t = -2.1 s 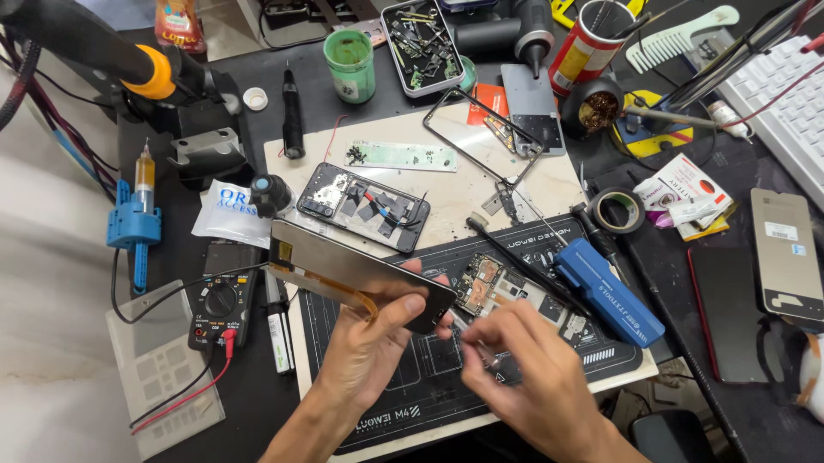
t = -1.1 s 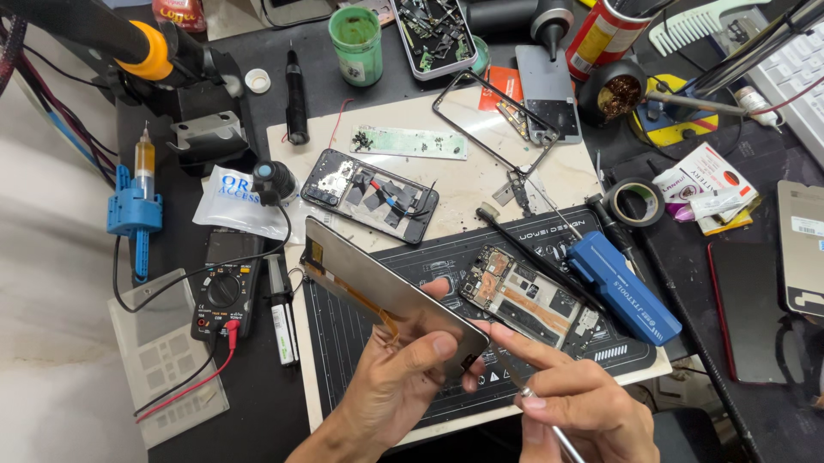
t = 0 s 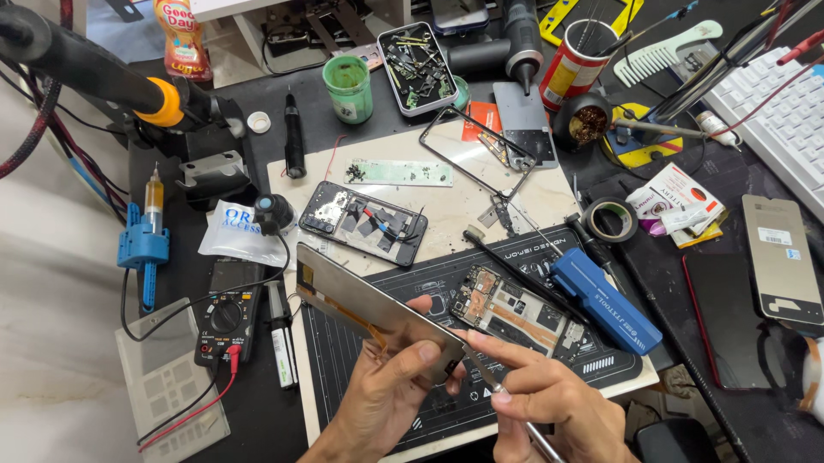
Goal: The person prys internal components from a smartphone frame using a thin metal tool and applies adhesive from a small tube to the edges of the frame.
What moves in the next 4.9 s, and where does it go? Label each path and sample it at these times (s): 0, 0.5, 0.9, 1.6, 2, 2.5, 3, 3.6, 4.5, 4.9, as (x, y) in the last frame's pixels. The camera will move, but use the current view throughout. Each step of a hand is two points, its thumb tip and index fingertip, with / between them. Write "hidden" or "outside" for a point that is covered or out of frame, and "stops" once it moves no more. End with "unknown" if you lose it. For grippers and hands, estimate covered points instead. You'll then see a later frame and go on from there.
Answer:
silver craft knife: (516, 414) (524, 419) (528, 421) (528, 416) (533, 420) (532, 418) (532, 410) (542, 421) (540, 417) (545, 428)
left hand: (424, 346)/(428, 297) (425, 352)/(429, 300) (427, 354)/(432, 305) (430, 354)/(436, 307) (430, 351)/(436, 305) (428, 352)/(436, 308) (427, 347)/(433, 302) (435, 359)/(441, 299) (434, 356)/(443, 305) (433, 363)/(442, 310)
right hand: (494, 391)/(506, 405) (501, 390)/(514, 409) (507, 389)/(518, 410) (508, 389)/(505, 398) (507, 402)/(513, 408) (512, 391)/(511, 401) (519, 400)/(516, 383) (515, 397)/(539, 406) (507, 396)/(522, 401) (514, 402)/(545, 417)

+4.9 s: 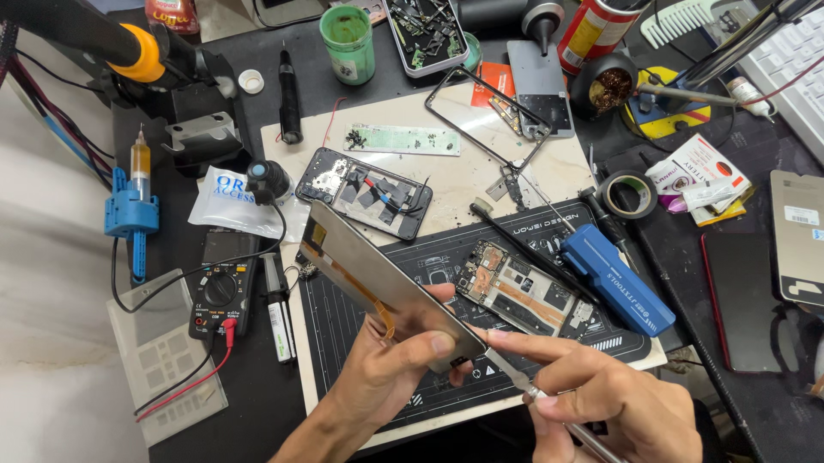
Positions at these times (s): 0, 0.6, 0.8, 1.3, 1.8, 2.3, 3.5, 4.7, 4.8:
silver craft knife: (561, 417) (554, 422) (553, 421) (549, 413) (545, 410) (549, 414) (558, 424) (560, 419) (560, 417)
right hand: (527, 388)/(561, 405) (514, 413)/(525, 413) (518, 401)/(537, 403) (520, 390)/(535, 403) (523, 379)/(526, 394) (523, 383)/(534, 401) (520, 404)/(546, 412) (525, 389)/(540, 398) (526, 392)/(541, 399)

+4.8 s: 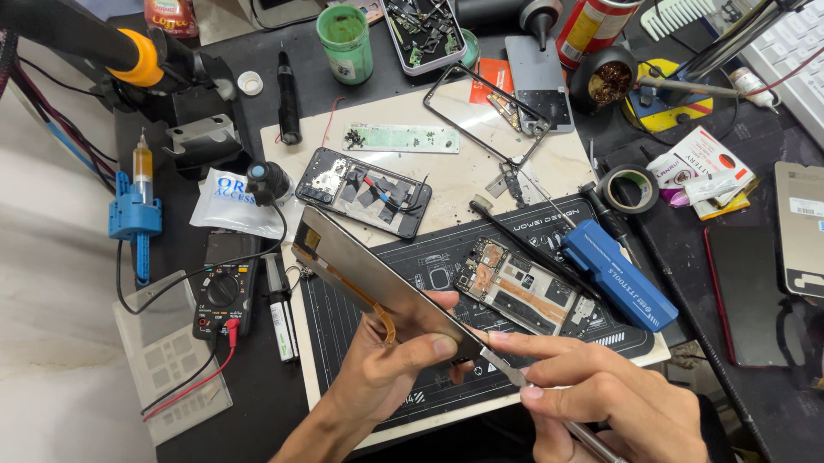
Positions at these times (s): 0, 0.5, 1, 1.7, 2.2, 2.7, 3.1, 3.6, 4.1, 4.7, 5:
silver craft knife: (559, 414) (558, 415) (562, 415) (560, 413) (550, 404) (556, 409) (554, 411) (551, 407) (555, 409) (551, 405) (601, 407)
right hand: (524, 390)/(540, 396) (522, 387)/(540, 391) (530, 385)/(545, 395) (529, 383)/(543, 392) (523, 370)/(529, 379) (529, 369)/(537, 382) (524, 379)/(535, 387) (528, 377)/(531, 386) (526, 373)/(533, 383) (524, 379)/(530, 382) (547, 370)/(545, 347)

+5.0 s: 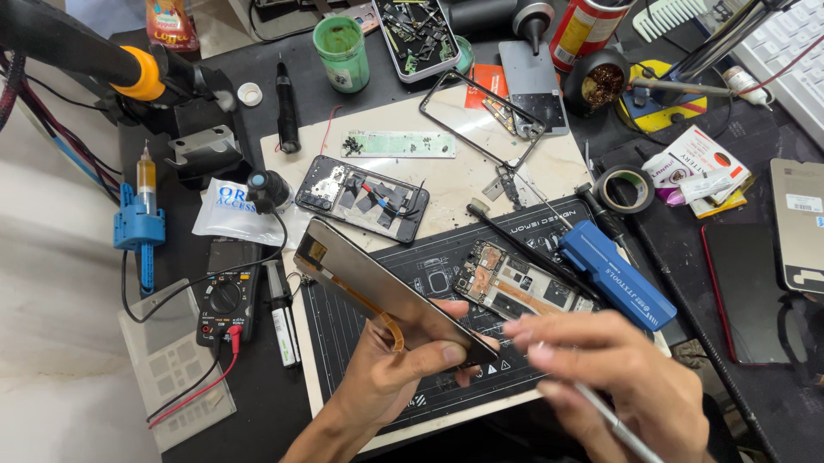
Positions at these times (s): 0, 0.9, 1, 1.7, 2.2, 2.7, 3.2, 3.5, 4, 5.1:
phone display panel with orange flex cable: (390, 295) (421, 304) (412, 296) (403, 282) (443, 308) (420, 303) (345, 251) (346, 243) (371, 244) (378, 242)
silver craft knife: (595, 405) (613, 343) (670, 315) (689, 204) (664, 206) stops
smartphone midframe with metal plate: (524, 286) (524, 286) (524, 286) (524, 286) (524, 286) (524, 286) (517, 299) (511, 297) (523, 285) (443, 385)
left hand: (450, 349)/(462, 309) (486, 356)/(492, 331) (478, 349)/(485, 313) (455, 329)/(459, 298) (473, 336)/(478, 323) (446, 331)/(446, 327) (340, 288)/(338, 253) (340, 276)/(347, 245) (372, 278)/(377, 246) (356, 306)/(427, 264)
right hand: (543, 369)/(541, 347) (526, 323)/(528, 333) (573, 260)/(569, 272) (664, 235)/(690, 262) (639, 235)/(677, 256) (597, 255)/(612, 244) (500, 342)/(515, 270) (502, 340)/(498, 267) (560, 246)/(488, 254) (485, 356)/(449, 359)

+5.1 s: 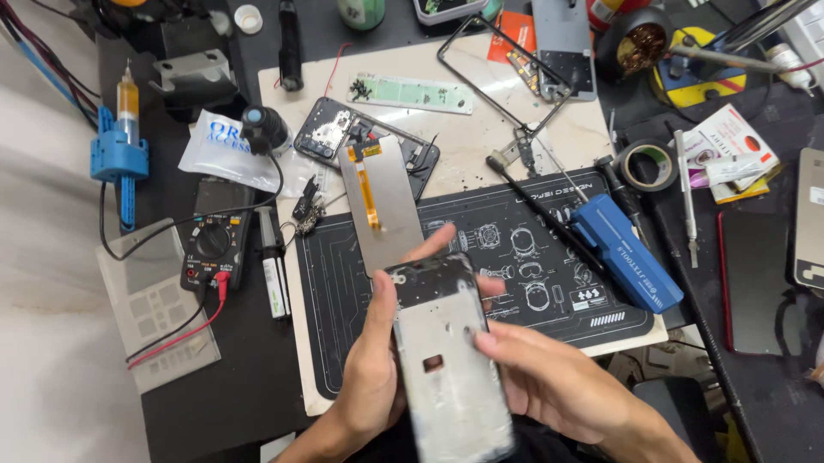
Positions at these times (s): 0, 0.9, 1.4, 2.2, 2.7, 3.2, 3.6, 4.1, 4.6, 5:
silver craft knife: (686, 198) (686, 198) (686, 198) (686, 198) (686, 198) (688, 192) (693, 287) (565, 355) (550, 371) (563, 377)
smartphone midframe with metal plate: (449, 360) (471, 374) (464, 374) (455, 377) (417, 304) (415, 309) (429, 325) (427, 338) (427, 341) (427, 345)
left hand: (370, 276)/(445, 235) (423, 262)/(512, 258) (421, 250)/(538, 260) (448, 277)/(513, 291) (455, 329)/(425, 250) (443, 317)/(403, 255) (454, 332)/(413, 281) (454, 342)/(412, 293) (456, 343)/(412, 298) (458, 346)/(412, 301)
right hand: (494, 334)/(452, 332) (539, 299)/(522, 304) (556, 303)/(546, 324) (504, 312)/(486, 301) (519, 275)/(511, 267) (680, 219)/(704, 222) (661, 247)/(686, 249) (524, 321)/(538, 309) (518, 338)/(532, 319) (538, 352)/(560, 338)

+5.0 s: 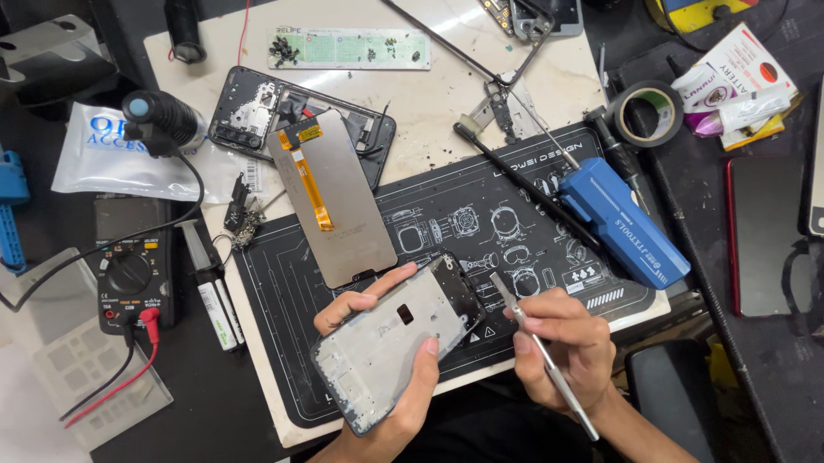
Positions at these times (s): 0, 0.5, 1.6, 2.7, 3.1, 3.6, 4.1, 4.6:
silver craft knife: (546, 358) (527, 370) (535, 377) (522, 350) (515, 335) (519, 345) (511, 328) (515, 331)
left hand: (431, 342)/(373, 303) (430, 345)/(372, 303) (430, 340)/(374, 300) (423, 335)/(374, 297) (424, 329)/(381, 288) stops
right hand: (519, 333)/(542, 320) (489, 339)/(503, 330) (494, 338)/(510, 333) (480, 317)/(494, 305) (475, 305)/(487, 290) (476, 310)/(493, 302) (475, 296)/(487, 283) (475, 296)/(488, 288)

